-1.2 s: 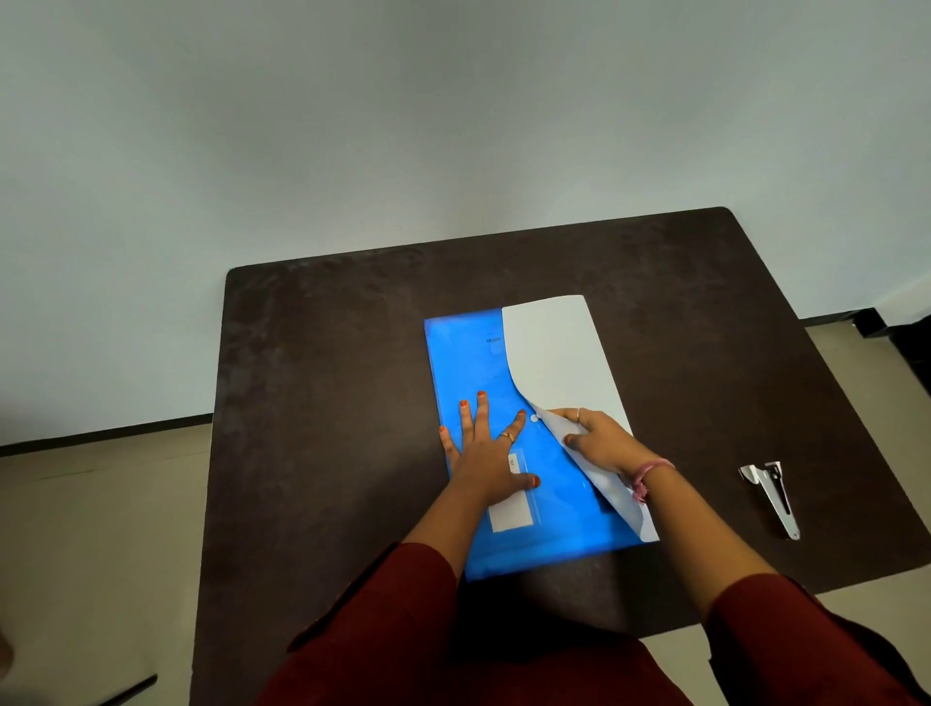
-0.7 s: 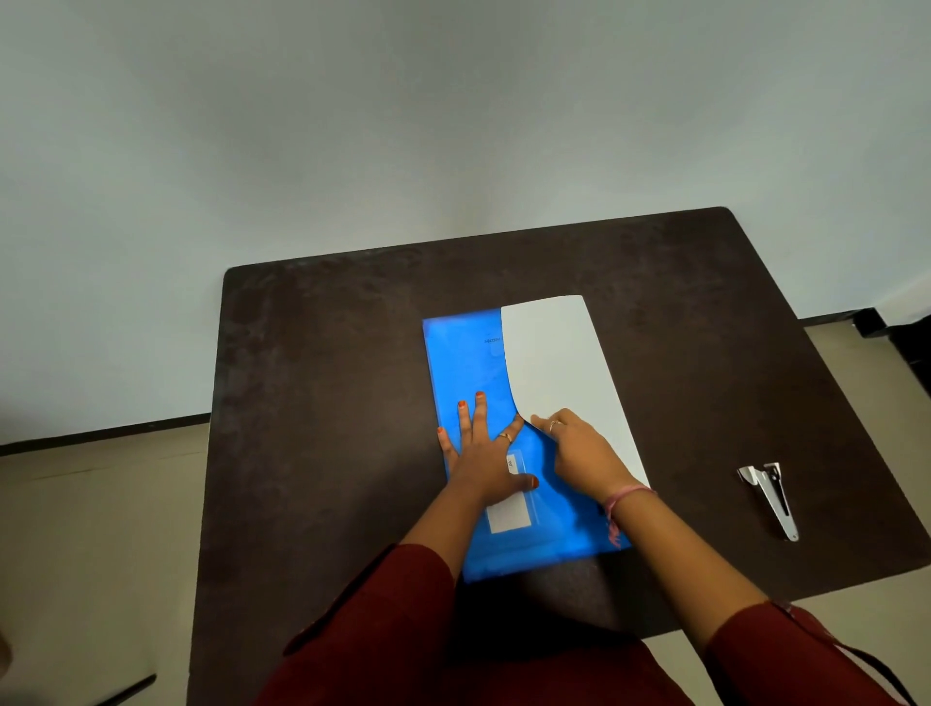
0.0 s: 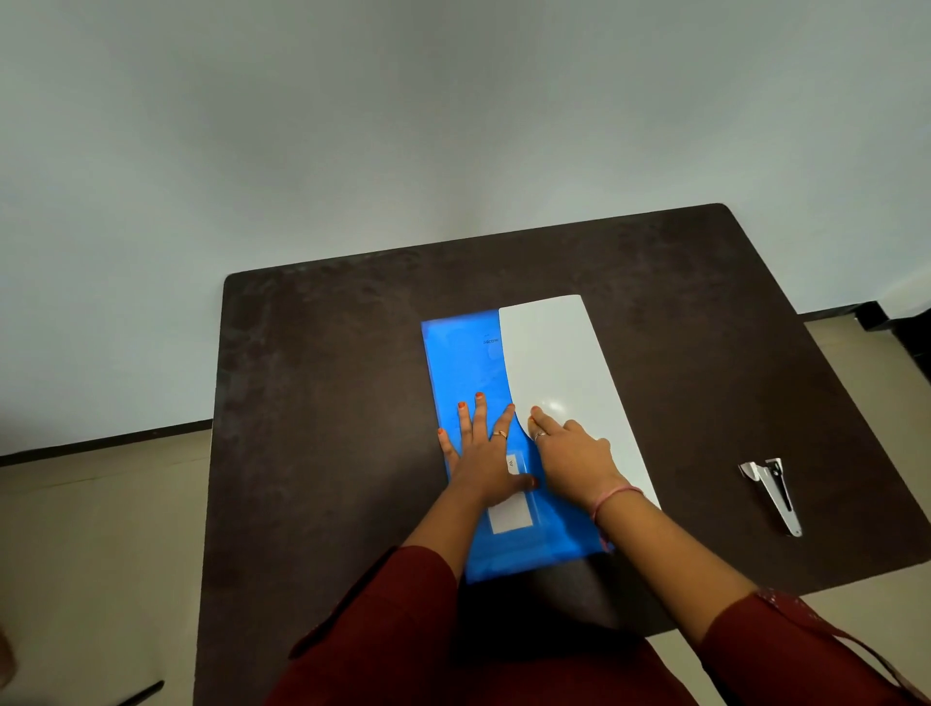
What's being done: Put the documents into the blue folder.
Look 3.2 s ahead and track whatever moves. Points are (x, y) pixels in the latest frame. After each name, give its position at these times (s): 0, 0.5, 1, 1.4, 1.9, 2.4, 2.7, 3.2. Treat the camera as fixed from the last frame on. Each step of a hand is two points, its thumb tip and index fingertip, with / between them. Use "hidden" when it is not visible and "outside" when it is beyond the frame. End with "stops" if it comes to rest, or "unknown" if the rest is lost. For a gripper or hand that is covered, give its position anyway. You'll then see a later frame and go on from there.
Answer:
blue folder with white flap: (525, 429) (526, 428) (530, 430) (543, 429) (543, 430) (528, 386) (523, 375) (528, 371)
silver stapler: (775, 493) (775, 493) (775, 493) (775, 493) (774, 487) (687, 411) (643, 383) (634, 383)
left hand: (538, 479)/(510, 402) (532, 461)/(521, 409) (533, 460)/(521, 409) (605, 510)/(564, 447) (613, 554)/(578, 469) (582, 497)/(557, 423) (577, 491)/(553, 415) (590, 445)/(557, 414)
right hand: (539, 460)/(530, 415) (521, 495)/(535, 422) (530, 490)/(538, 424) (714, 491)/(731, 452) (756, 484)/(755, 456) (675, 401)/(671, 378) (632, 370)/(632, 349) (619, 373)/(622, 351)

